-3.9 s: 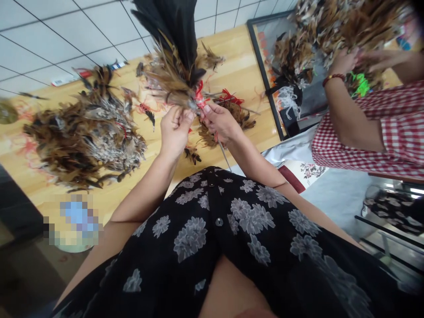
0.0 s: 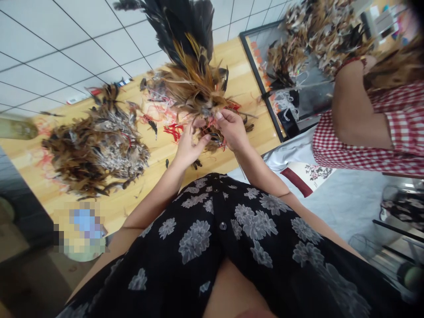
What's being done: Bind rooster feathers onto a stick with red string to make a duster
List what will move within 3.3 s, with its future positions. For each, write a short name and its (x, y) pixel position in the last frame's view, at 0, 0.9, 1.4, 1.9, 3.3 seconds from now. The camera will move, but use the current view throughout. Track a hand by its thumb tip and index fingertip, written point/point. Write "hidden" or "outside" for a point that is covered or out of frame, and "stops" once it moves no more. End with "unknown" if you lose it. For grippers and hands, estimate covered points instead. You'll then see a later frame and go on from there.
black and brown feather duster on a stick: (197, 84) (208, 123) (198, 159) (211, 85) (189, 117)
red binding string: (213, 117) (199, 129) (187, 134) hidden hidden
left hand: (211, 137)/(204, 126) (175, 141)/(176, 145) (156, 119)/(151, 120) (200, 151)/(198, 156) unknown
right hand: (207, 103)/(210, 121) (230, 124)/(225, 126) (225, 142)/(222, 150) (233, 103)/(229, 115) (221, 111)/(223, 130)

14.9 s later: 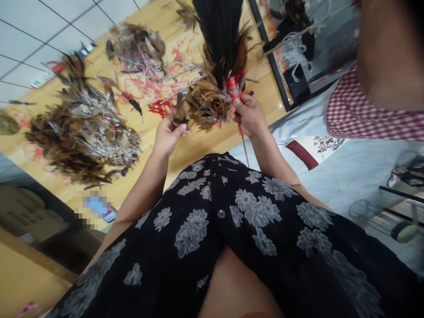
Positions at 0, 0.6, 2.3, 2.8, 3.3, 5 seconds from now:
black and brown feather duster on a stick: (227, 57) (188, 79) (190, 75) (197, 52) (197, 53) (195, 47)
red binding string: (235, 95) (214, 105) (211, 108) (210, 102) (198, 104) (203, 110)
small dark brown feather tuft: (179, 113) (191, 107) hidden hidden hidden hidden
left hand: (189, 125)/(183, 126) (203, 101)/(197, 108) (180, 105)/(168, 101) (197, 115)/(200, 121) (180, 123)/(184, 133) (192, 137)/(195, 141)
right hand: (222, 88)/(233, 105) (202, 107)/(210, 118) (201, 94)/(213, 111) (209, 77)/(225, 96) (223, 89)/(213, 80) (216, 68)/(211, 84)

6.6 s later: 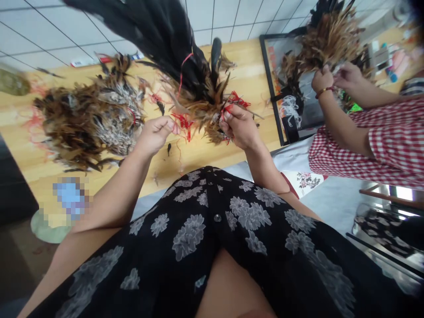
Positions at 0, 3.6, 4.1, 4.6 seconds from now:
black and brown feather duster on a stick: (200, 93) (187, 86) (182, 94) (190, 91)
red binding string: (195, 126) (211, 109) (203, 120) (210, 120)
right hand: (216, 110)/(222, 117) (208, 109)/(200, 111) (198, 120)/(197, 117) (197, 115)/(204, 123)

